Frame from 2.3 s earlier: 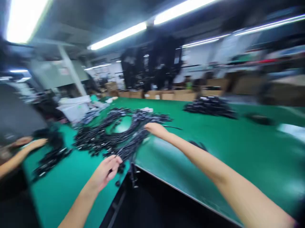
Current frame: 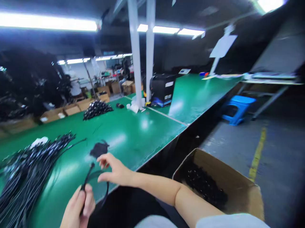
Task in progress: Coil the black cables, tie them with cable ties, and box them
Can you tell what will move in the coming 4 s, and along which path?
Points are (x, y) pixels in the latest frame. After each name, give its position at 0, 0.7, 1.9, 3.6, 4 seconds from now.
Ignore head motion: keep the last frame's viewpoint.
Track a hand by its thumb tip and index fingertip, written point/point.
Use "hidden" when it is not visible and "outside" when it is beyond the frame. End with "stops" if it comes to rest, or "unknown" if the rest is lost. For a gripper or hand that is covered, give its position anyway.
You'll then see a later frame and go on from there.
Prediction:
black cable: (93, 181) (82, 188) (103, 178) hidden (95, 168)
left hand: (86, 184)/(91, 187) (91, 191)/(98, 199) (110, 185)/(113, 194) unknown
right hand: (97, 184)/(99, 166) (91, 170)/(87, 181) (100, 164)/(99, 172) unknown

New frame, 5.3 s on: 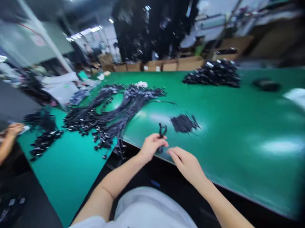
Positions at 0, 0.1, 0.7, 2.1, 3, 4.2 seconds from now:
black cable: (162, 136) (163, 136) (204, 137) (272, 151) stops
black cable: hidden hidden hidden (116, 103) (137, 117) (158, 142)
left hand: (168, 143)/(166, 140) (168, 142)/(168, 139) (153, 141)/(154, 132) (82, 132)/(83, 135) (115, 120)/(123, 115) (158, 148)/(161, 150)
right hand: (171, 153)/(167, 156) (175, 152)/(169, 150) (204, 145)/(204, 130) (148, 75)/(151, 78) (181, 137)/(174, 132) (163, 146)/(166, 150)

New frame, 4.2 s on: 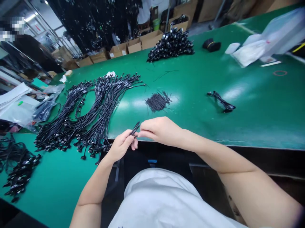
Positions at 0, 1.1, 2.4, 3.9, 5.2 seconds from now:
black cable: (135, 130) (145, 129) (139, 116) (147, 127) (156, 120)
left hand: (136, 136)/(140, 136) (147, 134)/(150, 140) (142, 117)/(144, 118) (151, 128)/(152, 131) (158, 124)/(159, 120)
right hand: (139, 133)/(144, 135) (142, 112)/(141, 119) (145, 126)/(145, 126) (162, 110)/(164, 113) (162, 125)/(160, 128)

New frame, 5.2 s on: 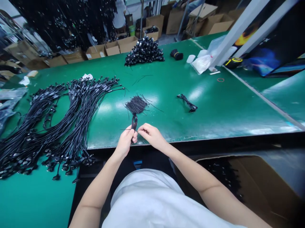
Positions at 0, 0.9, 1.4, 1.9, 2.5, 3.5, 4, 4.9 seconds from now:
black cable: (134, 125) (139, 139) (126, 120) (124, 139) (133, 132) (137, 127) (157, 117) (193, 100)
black cable tie: (132, 130) (125, 129) (122, 128) (122, 139) (133, 135) hidden hidden hidden
left hand: (136, 129)/(137, 125) (134, 148)/(135, 146) (118, 126)/(124, 124) (114, 130)/(132, 134) (133, 134)/(137, 132) (134, 129)/(138, 124) (85, 140)/(84, 136) (84, 150)/(82, 140)
right hand: (140, 129)/(140, 132) (138, 146)/(137, 145) (122, 129)/(125, 133) (127, 138)/(130, 143) (133, 133)/(133, 138) (142, 130)/(141, 125) unknown

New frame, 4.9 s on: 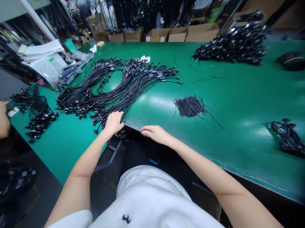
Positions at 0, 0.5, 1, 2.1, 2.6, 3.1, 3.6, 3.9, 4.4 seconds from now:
black cable: hidden hidden (118, 114) (104, 92) (155, 124) (157, 110) (178, 142) (177, 140) (172, 147)
left hand: (121, 122)/(123, 113) (108, 115)/(114, 108) (114, 117)/(117, 112) (39, 125)/(53, 127) (143, 128)/(148, 134) (137, 111)/(143, 112) (177, 143)/(176, 148) (176, 138)/(175, 140) (165, 135)/(166, 146)
right hand: (142, 133)/(140, 132) (102, 129)/(105, 128) (122, 112)/(119, 106) (129, 108)/(130, 108) (182, 111)/(182, 111) (219, 122)/(210, 116) (184, 144)/(177, 148) (188, 134)/(182, 136) (179, 141)/(176, 136)

